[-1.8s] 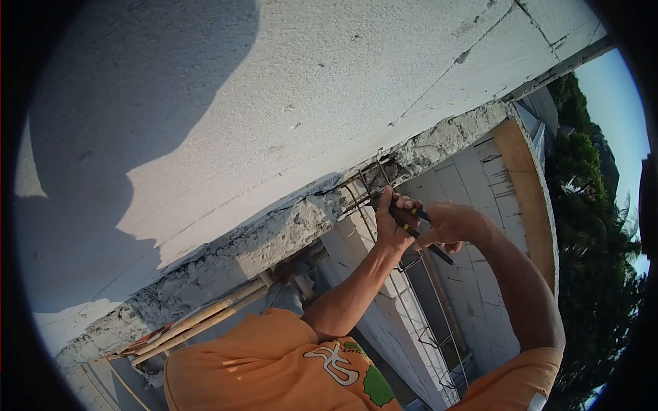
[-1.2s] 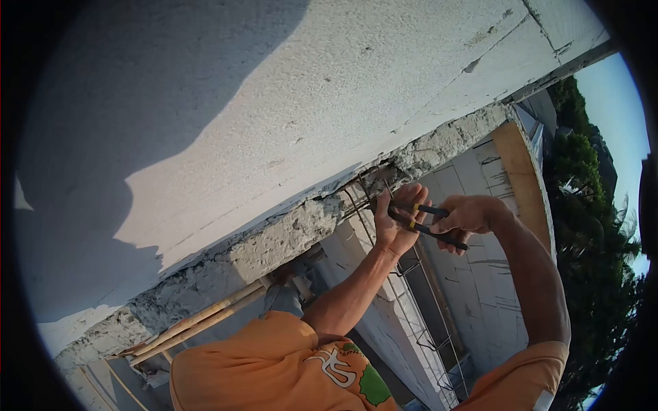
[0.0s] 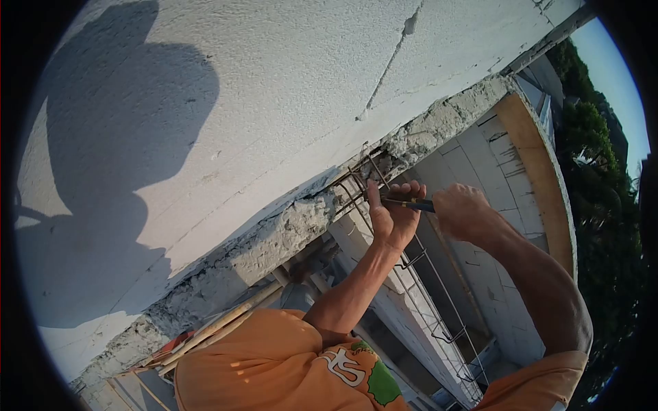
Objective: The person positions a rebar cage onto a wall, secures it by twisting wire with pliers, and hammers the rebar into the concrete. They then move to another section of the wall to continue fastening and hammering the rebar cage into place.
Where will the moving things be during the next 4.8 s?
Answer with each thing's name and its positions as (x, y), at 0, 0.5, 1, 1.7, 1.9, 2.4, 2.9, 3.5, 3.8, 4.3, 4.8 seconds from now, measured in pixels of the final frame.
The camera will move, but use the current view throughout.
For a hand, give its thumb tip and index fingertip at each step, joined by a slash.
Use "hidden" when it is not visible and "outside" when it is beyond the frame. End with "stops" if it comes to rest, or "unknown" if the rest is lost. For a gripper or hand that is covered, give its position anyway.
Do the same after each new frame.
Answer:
pliers with blue and yellow handles: (411, 203) (409, 204) (410, 198) (409, 203) (411, 203) (412, 209) (417, 243) (402, 291) (400, 298) (403, 332) (427, 375)
left hand: (368, 175)/(389, 186) (376, 171)/(383, 189) (379, 171)/(398, 173) (365, 179)/(392, 187) (371, 175)/(396, 175) (388, 182)/(402, 191) (386, 205)/(407, 204) (398, 252)/(412, 251) (412, 258)/(414, 261) (437, 263)/(436, 269) (455, 270)/(450, 269)
right hand: (445, 206)/(448, 193) (449, 215)/(449, 196) (446, 209)/(450, 214) (444, 204)/(445, 186) (443, 219)/(451, 221) (437, 229)/(443, 218) (429, 267)/(418, 265) (400, 319)/(386, 311) (394, 326)/(388, 303) (401, 361)/(398, 334) (417, 381)/(416, 375)

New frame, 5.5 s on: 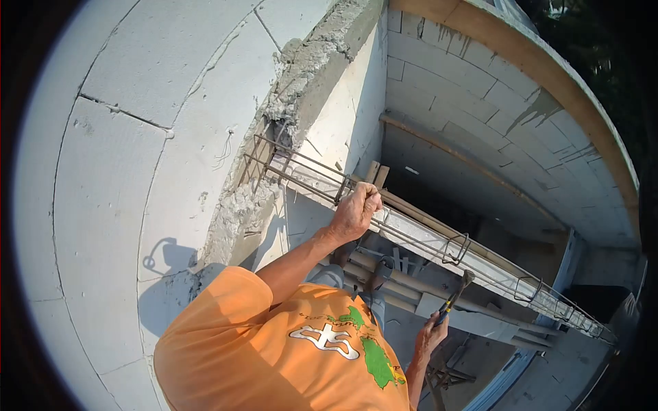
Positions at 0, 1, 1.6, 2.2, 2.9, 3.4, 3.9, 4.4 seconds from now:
pliers with blue and yellow handles: (450, 302) (332, 232) (316, 213) (285, 206) (277, 190) (280, 200) (292, 220) (321, 227)
left hand: (375, 194)/(374, 193) (281, 220)/(283, 221) (282, 191)/(287, 197) (276, 191)/(291, 198) (266, 173)/(281, 181) (274, 184)/(287, 190) (282, 203)/(299, 205) (307, 203)/(329, 214)
right hand: (436, 311)/(434, 313) (342, 255)/(345, 234) (320, 231)/(327, 229) (290, 223)/(291, 225) (290, 192)/(289, 184) (289, 201)/(289, 192) (296, 243)/(302, 235) (325, 247)/(319, 234)

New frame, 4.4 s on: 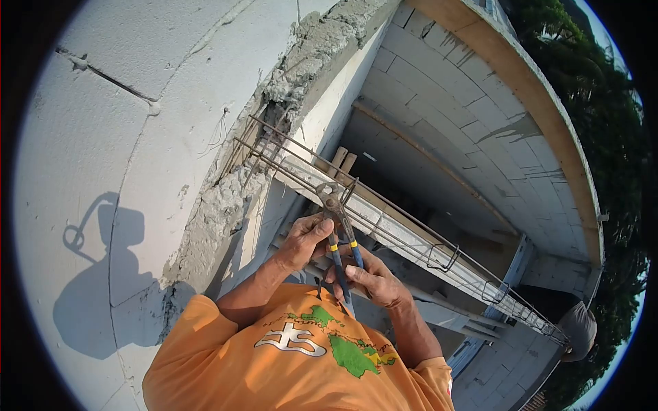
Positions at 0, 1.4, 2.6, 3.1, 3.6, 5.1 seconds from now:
pliers with blue and yellow handles: (342, 241) (400, 221) stops
left hand: (327, 214)/(343, 223) (280, 190)/(313, 187) (237, 143)/(245, 135) (257, 132)/(268, 135) (265, 113)/(265, 111) (272, 120)/(274, 124)
right hand: (348, 264)/(333, 245) (347, 240)/(364, 218) (323, 132)/(323, 126) (297, 131)/(296, 131) (298, 128)/(292, 131) (278, 129)/(274, 133)

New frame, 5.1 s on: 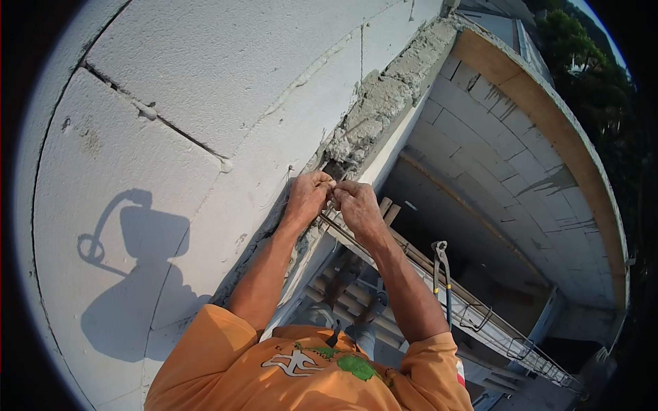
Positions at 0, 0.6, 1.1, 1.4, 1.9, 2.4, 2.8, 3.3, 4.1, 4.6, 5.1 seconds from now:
thin tie wire: (334, 186) (335, 199) (332, 195) (334, 191) (335, 197) (332, 196) (336, 195) (340, 193) (335, 182) (338, 191) hidden
right hand: (340, 192)/(334, 194) (326, 219)/(330, 201) (325, 217)/(326, 208) (323, 207)/(324, 196) (337, 210)/(339, 206) (327, 206)/(327, 208) (328, 214)/(332, 209) (338, 209)/(344, 208) (345, 185)/(343, 176) (338, 207)/(341, 199) (323, 164)/(319, 170)

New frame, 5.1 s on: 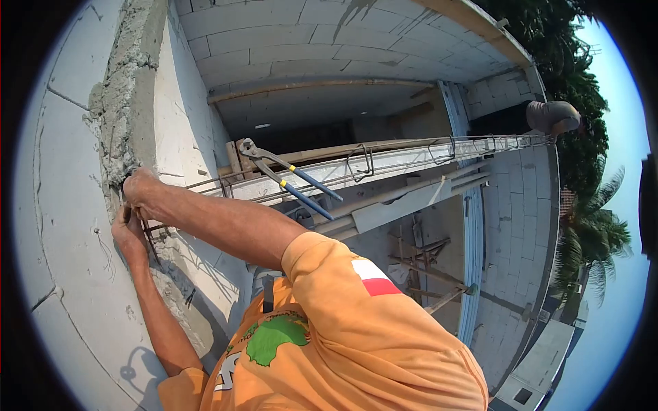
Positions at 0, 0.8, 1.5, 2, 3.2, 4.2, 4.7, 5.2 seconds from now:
pliers with blue and yellow handles: (286, 176) (282, 173) (171, 177) (142, 168) (129, 175) (134, 185) (137, 185) (126, 193)
left hand: (135, 205)/(137, 201) (137, 202)/(126, 194) (154, 188)/(161, 176) (137, 184)/(144, 173) (129, 191)/(134, 176) (116, 207)/(131, 155) (116, 199)/(121, 201) (110, 209)/(102, 189)
right hand: (125, 192)/(127, 199) (295, 193)/(289, 178) (181, 180)/(170, 170) (144, 163)/(130, 152) (132, 169)/(112, 163) (135, 186)/(130, 172) (138, 171)/(108, 170) (126, 185)/(137, 170)

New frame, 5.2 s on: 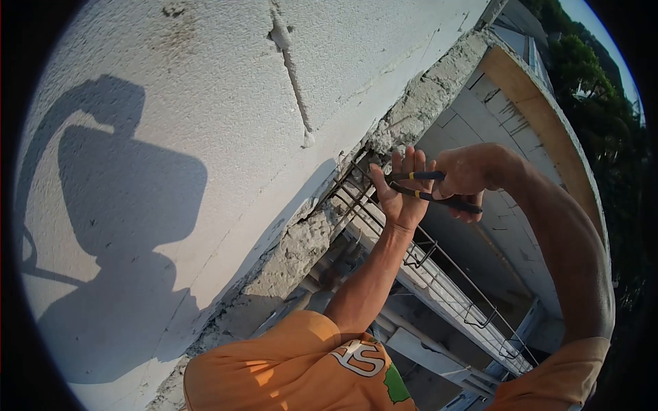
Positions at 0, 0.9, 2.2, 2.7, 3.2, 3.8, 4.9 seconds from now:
pliers with blue and yellow handles: (414, 185) (409, 186) (414, 173) (415, 177) (418, 175) (442, 191) (443, 403)
left hand: (372, 162)/(395, 152) (379, 154)/(387, 171) (377, 156)/(400, 154) (381, 152)/(402, 162) (385, 151)/(398, 161) (427, 181)/(449, 182) (489, 335)/(508, 302)
right hand: (444, 196)/(456, 200) (442, 196)/(447, 183) (450, 174)/(463, 177) (453, 184)/(456, 173) (448, 162)/(448, 146) (468, 220)/(464, 222) (435, 404)/(439, 398)

